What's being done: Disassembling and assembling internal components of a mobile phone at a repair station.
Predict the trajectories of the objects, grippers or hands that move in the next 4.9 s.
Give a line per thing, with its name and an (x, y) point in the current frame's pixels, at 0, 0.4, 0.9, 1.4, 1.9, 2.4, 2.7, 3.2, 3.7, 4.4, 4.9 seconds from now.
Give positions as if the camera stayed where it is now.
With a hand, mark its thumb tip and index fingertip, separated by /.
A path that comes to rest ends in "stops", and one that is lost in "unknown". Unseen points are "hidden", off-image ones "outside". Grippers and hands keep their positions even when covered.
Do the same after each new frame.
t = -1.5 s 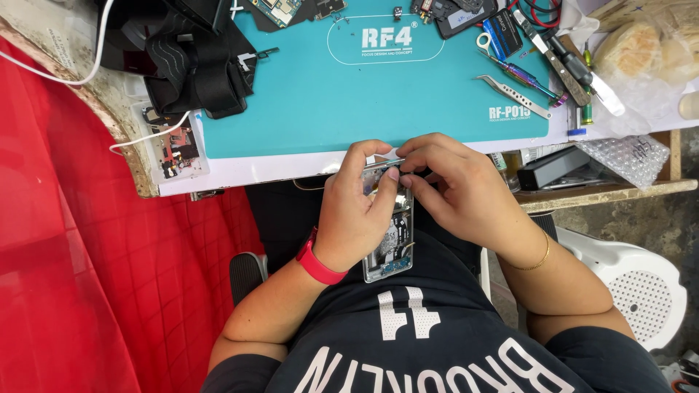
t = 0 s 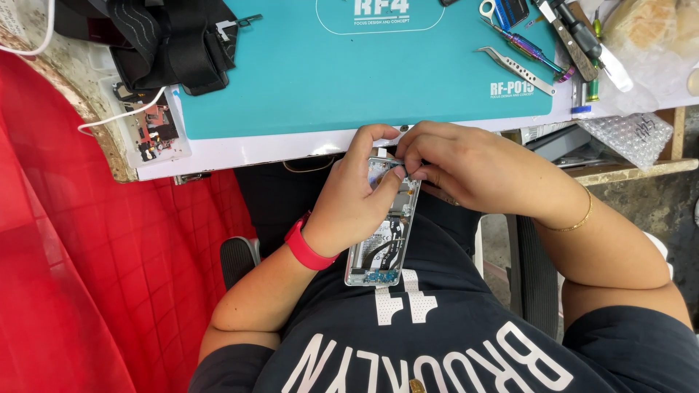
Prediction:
left hand: (397, 171)/(397, 132) (400, 176)/(398, 135) (398, 181)/(389, 134) (393, 185)/(383, 144) (396, 190)/(388, 150) (393, 191)/(388, 153) (393, 190)/(389, 153) (397, 190)/(390, 155) (401, 199)/(393, 166) (400, 198)/(395, 167) (391, 187)/(392, 161)
right hand: (409, 172)/(412, 173) (410, 174)/(415, 176) (406, 175)/(411, 178) (417, 176)/(411, 162) (411, 185)/(410, 167) (407, 188)/(407, 177) (412, 186)/(412, 181) (413, 187)/(420, 179) (415, 196)/(426, 182) (413, 196)/(422, 181) (410, 188)/(408, 170)

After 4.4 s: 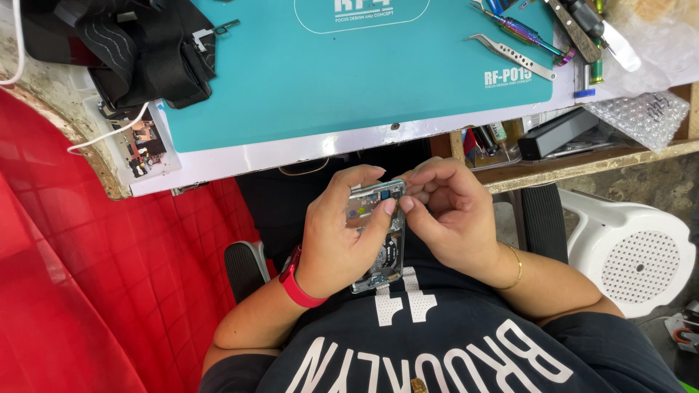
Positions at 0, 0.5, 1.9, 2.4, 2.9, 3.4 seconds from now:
opened smartphone with exposed internals: (377, 237) (376, 234) (386, 240) (387, 239) (395, 159) (366, 114)
left hand: (390, 203)/(383, 172) (382, 190)/(382, 164) (389, 207)/(387, 172) (389, 207)/(391, 174) (407, 222)/(360, 139) (347, 161)/(348, 72)
right hand: (406, 198)/(415, 182) (403, 190)/(400, 171) (409, 210)/(406, 205) (408, 209)/(409, 210) (443, 135)/(443, 136) (443, 112)/(431, 103)

